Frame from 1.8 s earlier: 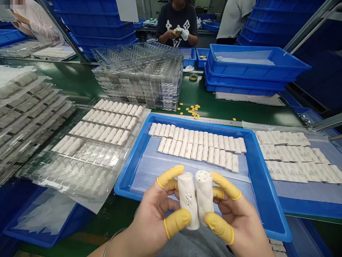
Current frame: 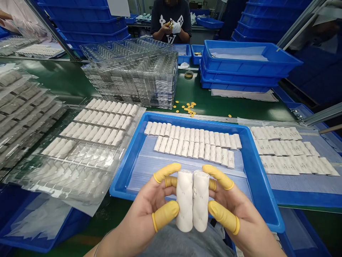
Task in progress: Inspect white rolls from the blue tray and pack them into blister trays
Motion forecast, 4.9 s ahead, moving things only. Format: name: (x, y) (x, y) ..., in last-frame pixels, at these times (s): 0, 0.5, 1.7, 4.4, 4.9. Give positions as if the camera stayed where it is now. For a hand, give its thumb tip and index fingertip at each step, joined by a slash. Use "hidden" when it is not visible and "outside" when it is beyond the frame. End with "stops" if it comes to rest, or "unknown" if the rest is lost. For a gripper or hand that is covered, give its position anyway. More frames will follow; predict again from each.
white patterned roll: (185, 201) (184, 198) (184, 199) hidden (70, 150)
white patterned roll: (201, 201) (199, 196) (204, 202) hidden (78, 151)
white patterned roll: (158, 143) (158, 143) (158, 143) (157, 143) (179, 178)
white patterned roll: (231, 159) (231, 159) (231, 159) (234, 169) (202, 179)
left hand: (179, 203)/(180, 168) (181, 205)/(178, 163) (184, 206)/(190, 188) (164, 144)/(162, 140) (179, 184)/(180, 156)
right hand: (213, 200)/(205, 169) (210, 197)/(203, 163) (191, 203)/(197, 189) (231, 155)/(232, 154) (208, 172)/(201, 158)

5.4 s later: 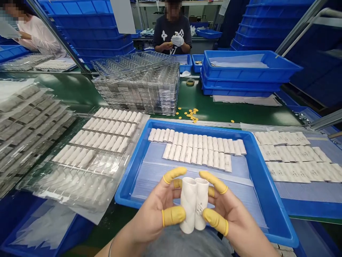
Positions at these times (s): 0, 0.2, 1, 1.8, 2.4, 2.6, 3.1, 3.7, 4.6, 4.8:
left hand: (184, 210)/(184, 173) (184, 207)/(185, 176) (181, 196)/(187, 171) (191, 224)/(185, 170) (185, 213)/(184, 171) (184, 207)/(184, 171) (192, 221)/(188, 177) (182, 206)/(184, 173) (184, 205)/(183, 171) (184, 208)/(183, 170)
right hand: (206, 208)/(200, 174) (208, 207)/(205, 173) (218, 207)/(206, 168) (212, 230)/(204, 170) (213, 215)/(205, 170) (213, 213)/(207, 172) (212, 198)/(203, 178) (211, 197)/(202, 175) (208, 203)/(202, 172) (205, 206)/(200, 172)

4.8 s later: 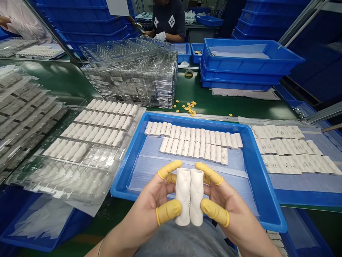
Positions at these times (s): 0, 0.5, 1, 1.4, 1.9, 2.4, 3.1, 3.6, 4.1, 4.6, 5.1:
white patterned roll: (183, 196) (182, 195) (182, 200) (184, 197) (184, 204) (172, 174) (182, 193) (183, 203) (186, 207) (187, 209) (187, 206)
white patterned roll: (197, 197) (198, 195) (199, 199) (202, 194) (204, 203) (220, 186) (197, 193) (198, 201) (200, 204) stops
left hand: (180, 201)/(180, 163) (182, 203)/(180, 164) (185, 204)/(185, 170) (184, 204)/(191, 184) (187, 210)/(196, 192) (171, 180)/(165, 171) (181, 205)/(174, 165) (181, 213)/(179, 169) (184, 217)/(182, 172) (186, 218)/(186, 175) (180, 206)/(180, 168)
right hand: (202, 199)/(197, 165) (201, 201)/(196, 165) (201, 195)/(193, 171) (195, 199)/(194, 182) (195, 203)/(196, 189) (214, 190)/(228, 186) (202, 199)/(203, 167) (204, 216)/(202, 170) (207, 199)/(205, 177) (208, 183)/(203, 183) (208, 212)/(202, 173)

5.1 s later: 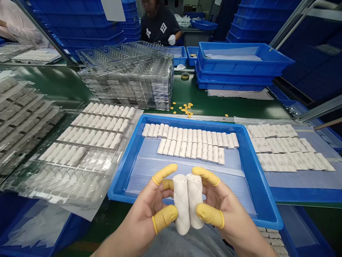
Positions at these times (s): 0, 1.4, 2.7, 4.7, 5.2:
white patterned roll: (181, 204) (178, 202) (176, 211) (81, 152) (85, 157)
white patterned roll: (196, 201) (193, 204) (196, 208) (90, 153) (92, 159)
left hand: (175, 205)/(174, 168) (177, 212)/(174, 168) (183, 215)/(191, 196) (95, 149)/(90, 145) (146, 144)/(144, 138)
right hand: (201, 209)/(196, 172) (199, 208)/(194, 171) (188, 211)/(193, 195) unknown

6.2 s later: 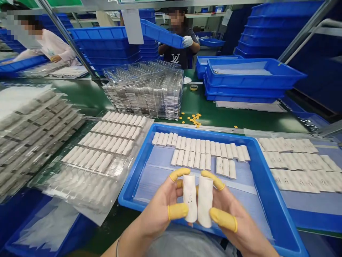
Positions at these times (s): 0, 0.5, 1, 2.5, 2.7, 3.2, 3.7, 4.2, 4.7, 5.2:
white patterned roll: (190, 198) (194, 220) (192, 213) (194, 214) (193, 213) (194, 213) (194, 211) (193, 213) (188, 201) (191, 217)
white patterned roll: (205, 202) (209, 206) (209, 213) (212, 211) (211, 209) (211, 209) (211, 210) (209, 209) (200, 213) (211, 217)
left hand: (192, 208)/(189, 172) (192, 232)/(192, 183) (188, 211)/(191, 179) (190, 216)/(190, 179) (189, 212)/(190, 178) (191, 216)/(190, 177) (190, 215)/(189, 178) (189, 214)/(188, 179) (190, 212)/(189, 178) (196, 227)/(205, 204)
right hand: (213, 208)/(200, 173) (212, 224)/(208, 176) (218, 220)/(202, 180) (221, 213)/(208, 179) (222, 210)/(210, 177) (222, 213)/(210, 177) (222, 215)/(212, 180) (222, 211)/(212, 180) (200, 226)/(203, 188) (206, 222)/(204, 203)

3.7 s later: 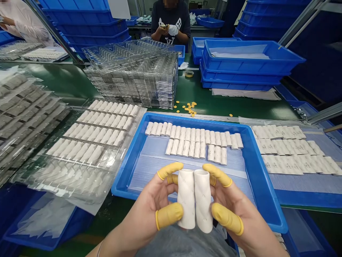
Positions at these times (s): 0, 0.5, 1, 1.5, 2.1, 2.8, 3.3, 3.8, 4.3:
white patterned roll: (186, 199) (185, 201) (180, 189) (184, 205) (177, 237) (175, 207) (172, 196) (182, 187) (181, 199)
white patterned roll: (203, 201) (202, 200) (193, 202) (205, 206) (203, 213) (202, 204) (208, 200) (205, 191) (198, 198)
left hand: (182, 204)/(181, 166) (180, 203)/(181, 168) (182, 201)/(182, 166) (188, 214)/(197, 192) (187, 234)/(197, 210) (177, 216)/(189, 193) (173, 203)/(182, 184) (184, 194)/(175, 184) (181, 218)/(174, 169)
right hand: (215, 203)/(206, 167) (215, 198)/(205, 167) (192, 213)/(196, 175) (199, 208)/(196, 191) (201, 213)/(197, 196) (204, 208)/(201, 193) (208, 206)/(210, 192) (203, 200)/(217, 194) (205, 208)/(204, 169)

